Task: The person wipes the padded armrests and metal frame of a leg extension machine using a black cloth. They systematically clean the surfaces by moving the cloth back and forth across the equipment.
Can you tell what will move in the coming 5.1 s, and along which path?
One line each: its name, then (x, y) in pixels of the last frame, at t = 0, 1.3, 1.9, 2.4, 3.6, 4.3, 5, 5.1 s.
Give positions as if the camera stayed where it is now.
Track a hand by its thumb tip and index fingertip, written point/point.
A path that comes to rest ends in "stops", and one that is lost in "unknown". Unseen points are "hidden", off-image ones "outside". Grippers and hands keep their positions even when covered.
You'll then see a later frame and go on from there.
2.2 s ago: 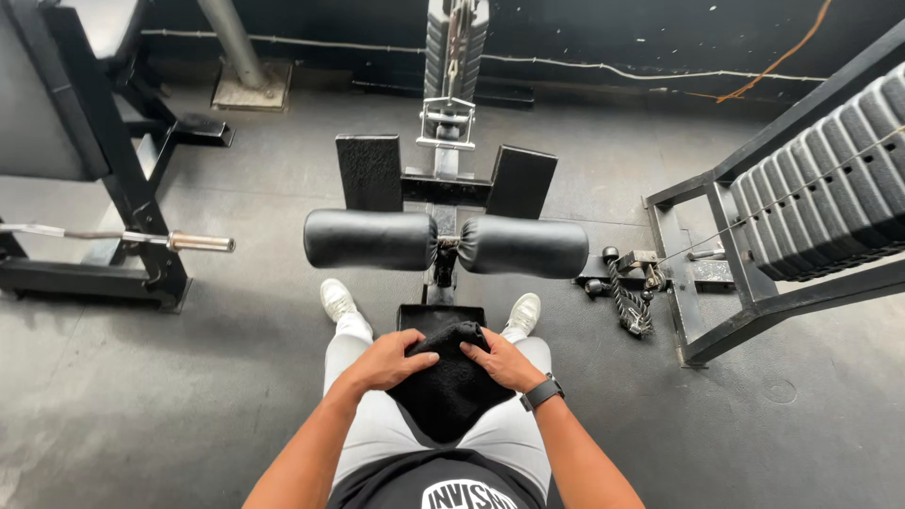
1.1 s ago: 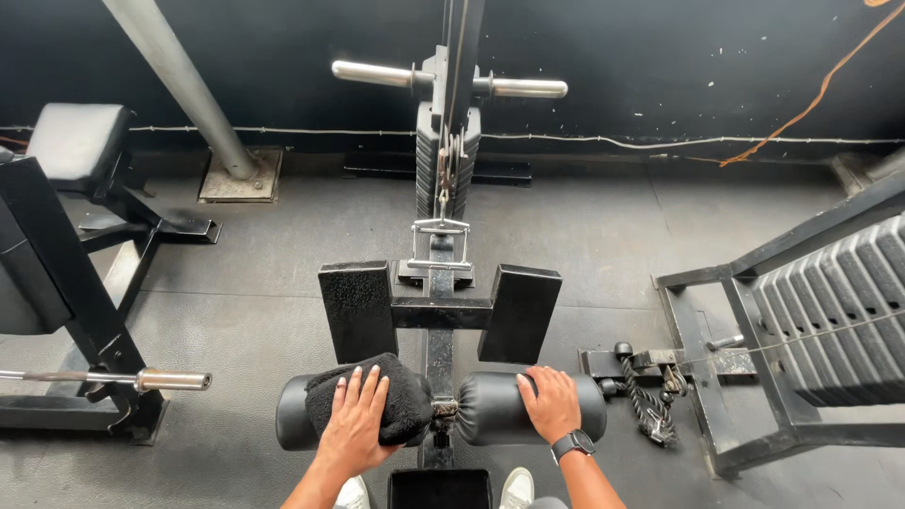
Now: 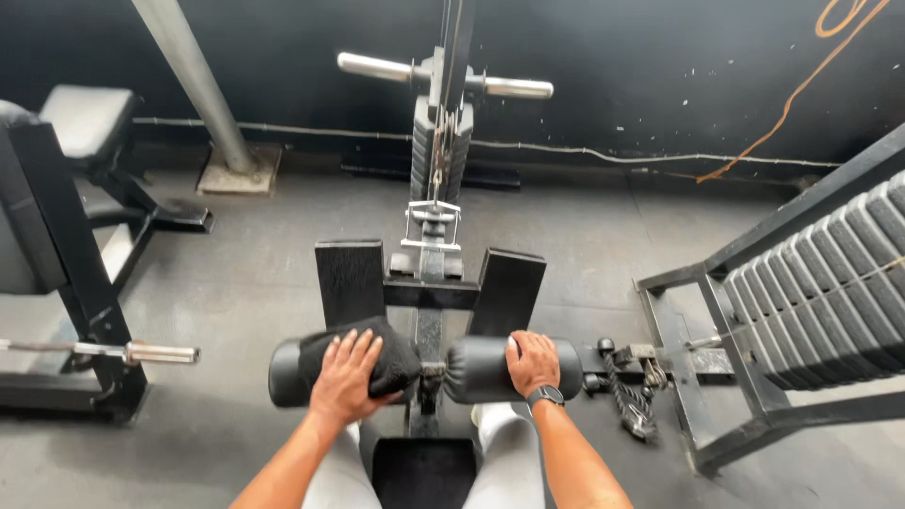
black cloth: (365, 359) (358, 331) (332, 335) (308, 348) (318, 350) (287, 352) (327, 344) (380, 355)
left hand: (405, 407)/(385, 340) (394, 349)/(369, 342) (374, 347)/(347, 348) (348, 358)/(320, 351) (364, 374)/(348, 339) (321, 347)/(283, 335) (377, 345)/(350, 346) (430, 369)/(405, 342)
right hand: (506, 337)/(509, 333) (523, 347)/(539, 346) (527, 349)/(540, 346) (525, 354)/(541, 351) (531, 354)/(546, 348) (532, 359)/(550, 344) (487, 389)/(506, 360) (430, 406)/(439, 370)

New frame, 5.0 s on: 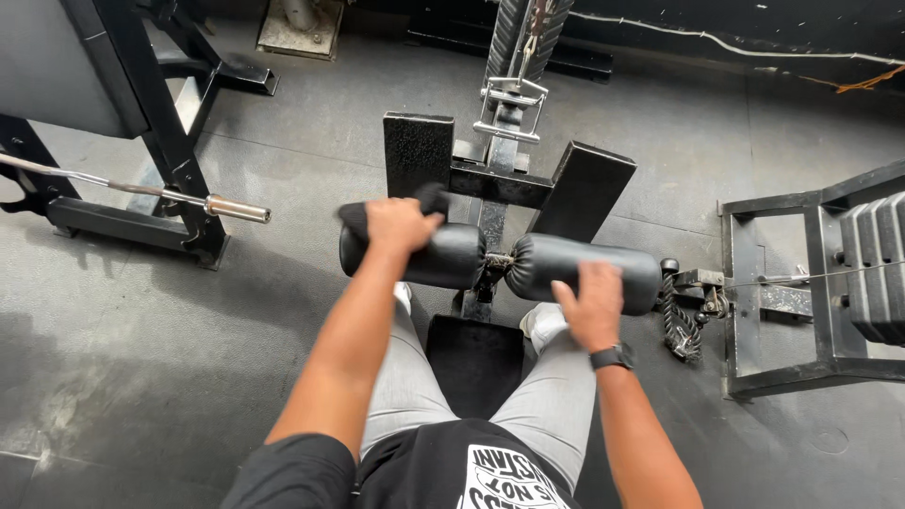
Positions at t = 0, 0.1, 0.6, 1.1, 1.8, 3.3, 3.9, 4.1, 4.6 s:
black cloth: (394, 212) (448, 231) (424, 239) (427, 241) (431, 260) (436, 237) (364, 217) (391, 211) (372, 211)
left hand: (445, 221)/(416, 218) (497, 253)/(475, 221) (450, 269)/(427, 220) (460, 267)/(436, 220) (447, 311)/(460, 252) (477, 249)/(466, 222) (415, 220)/(392, 209) (445, 215)/(417, 223) (422, 213)/(398, 221)
right hand: (552, 281)/(578, 256) (492, 287)/(507, 255) (457, 234)/(463, 216) (462, 211)/(471, 233) (449, 200)/(452, 224) (441, 326)/(446, 272) (428, 274)/(460, 216) (442, 306)/(451, 249) (444, 322)/(452, 256)

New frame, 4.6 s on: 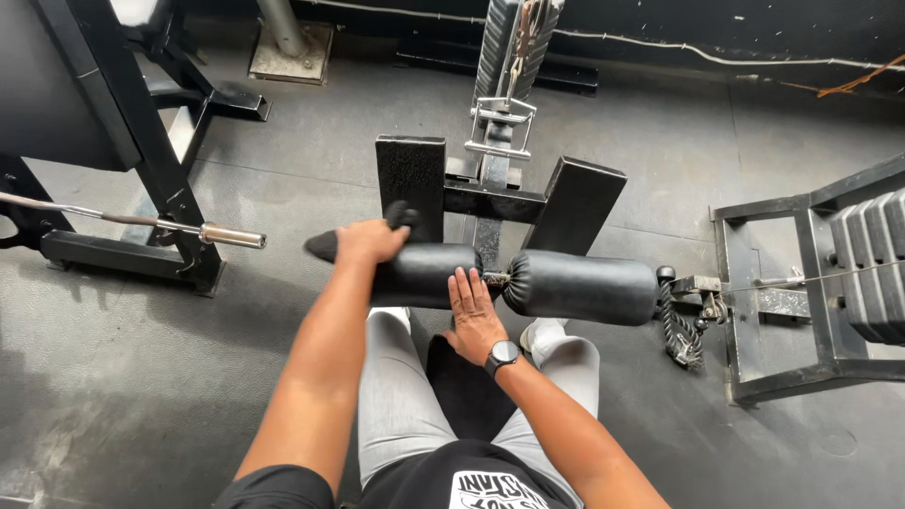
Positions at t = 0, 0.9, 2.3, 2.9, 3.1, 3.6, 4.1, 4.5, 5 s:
black cloth: (365, 233) (412, 262) (418, 247) (389, 258) (354, 243) (333, 241) (383, 255) (410, 274) (442, 243)
left hand: (415, 233)/(392, 242) (427, 316)/(436, 254) (472, 246)/(449, 222) (423, 294)/(416, 240) (402, 230)/(368, 218) (355, 243)/(314, 230) (435, 284)/(415, 242) (450, 314)/(431, 273) (491, 273)/(481, 231)
right hand: (441, 341)/(447, 275) (445, 241)/(450, 255) (464, 247)/(462, 234) (451, 234)/(459, 247) (457, 236)/(469, 247) (449, 253)/(453, 247) (438, 246)/(453, 261) (442, 257)/(448, 232) (437, 329)/(444, 288)

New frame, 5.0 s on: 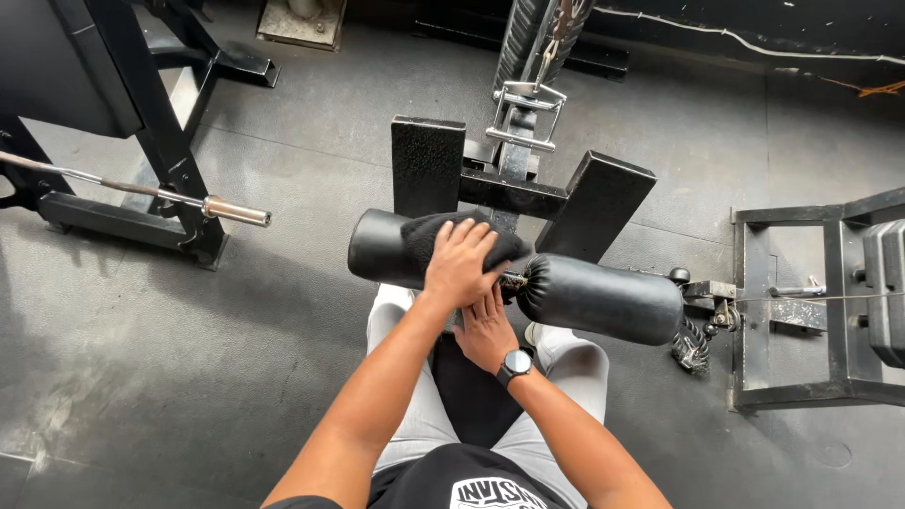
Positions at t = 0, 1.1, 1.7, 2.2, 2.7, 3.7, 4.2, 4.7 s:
black cloth: (461, 243) (418, 217) (415, 184) (435, 177) (435, 207) (536, 190) (478, 182) (566, 218)
left hand: (510, 279)/(503, 234) (480, 230)/(445, 231) (454, 179)/(426, 185) (446, 206)/(451, 207) (437, 232)/(436, 233) (537, 221)/(549, 223) (476, 210)/(476, 213) (586, 254)/(586, 252)
right hand: (447, 330)/(458, 287) (560, 245)/(570, 271) (586, 255)/(589, 256) (586, 287)/(595, 271) (597, 281)/(601, 270) (592, 286)/(595, 272) (588, 287)/(593, 271) (584, 283)/(590, 267)

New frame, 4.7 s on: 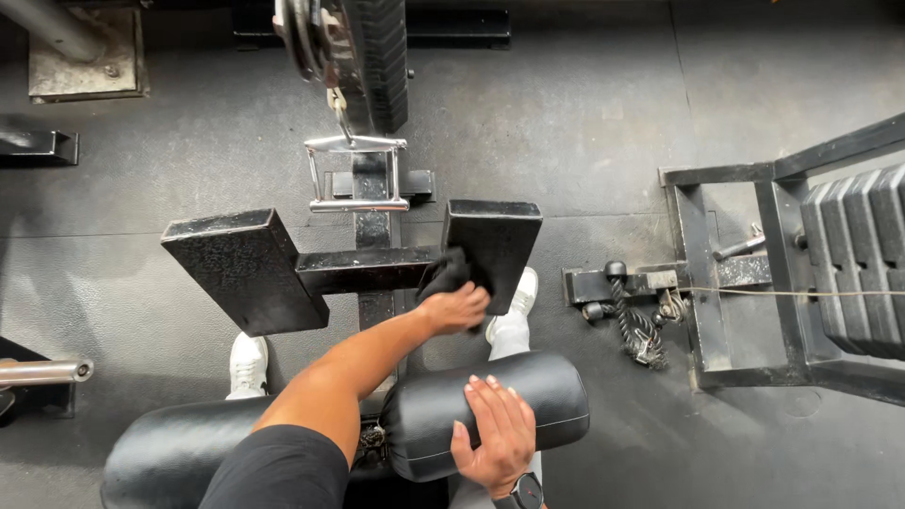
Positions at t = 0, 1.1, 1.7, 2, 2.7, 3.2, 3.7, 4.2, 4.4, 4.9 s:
black cloth: (452, 283) (469, 275) (460, 250) (452, 250) (467, 206) (175, 187) (201, 227) (245, 231) (159, 248) (229, 233)
left hand: (485, 323)/(485, 318) (514, 306)/(517, 303) (485, 272)/(500, 265) (492, 280)/(491, 281) (514, 232)/(497, 204) (217, 210)/(182, 195) (250, 229)/(225, 231) (303, 240)/(280, 224) (186, 231)/(163, 236) (301, 227)/(271, 211)
right hand: (460, 430)/(467, 396) (462, 433)/(467, 399) (464, 429)/(469, 397) (466, 429)/(471, 399) (469, 430)/(473, 401) (473, 421)/(475, 396) (477, 422)/(476, 394) stops

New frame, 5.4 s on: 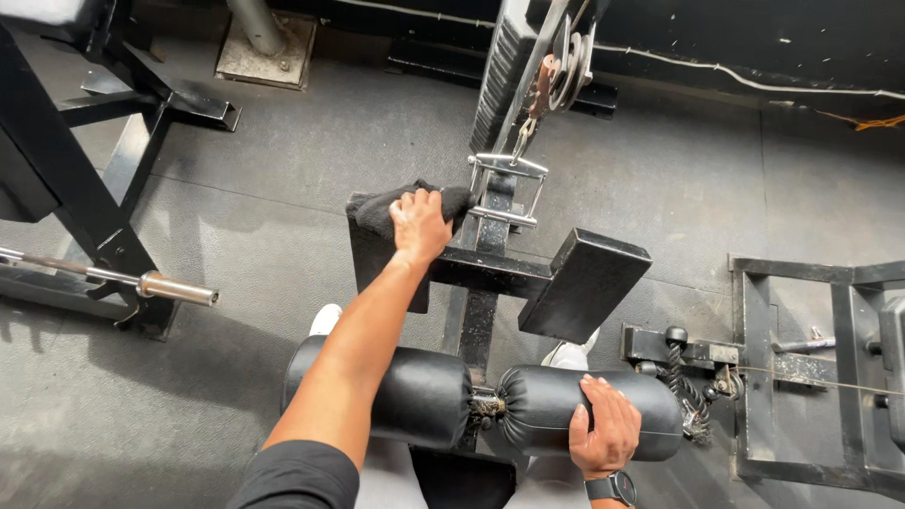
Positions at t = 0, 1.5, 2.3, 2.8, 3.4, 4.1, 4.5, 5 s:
black cloth: (407, 209) (473, 270) (474, 282) (596, 279) (503, 275) (410, 264) (386, 298) (335, 213)
left hand: (459, 222)/(438, 203) (460, 291)/(502, 275) (476, 302)/(498, 295) (601, 298)/(632, 298) (508, 289)/(528, 288) (418, 285)/(439, 279) (400, 323)/(396, 323) (350, 232)/(332, 208)

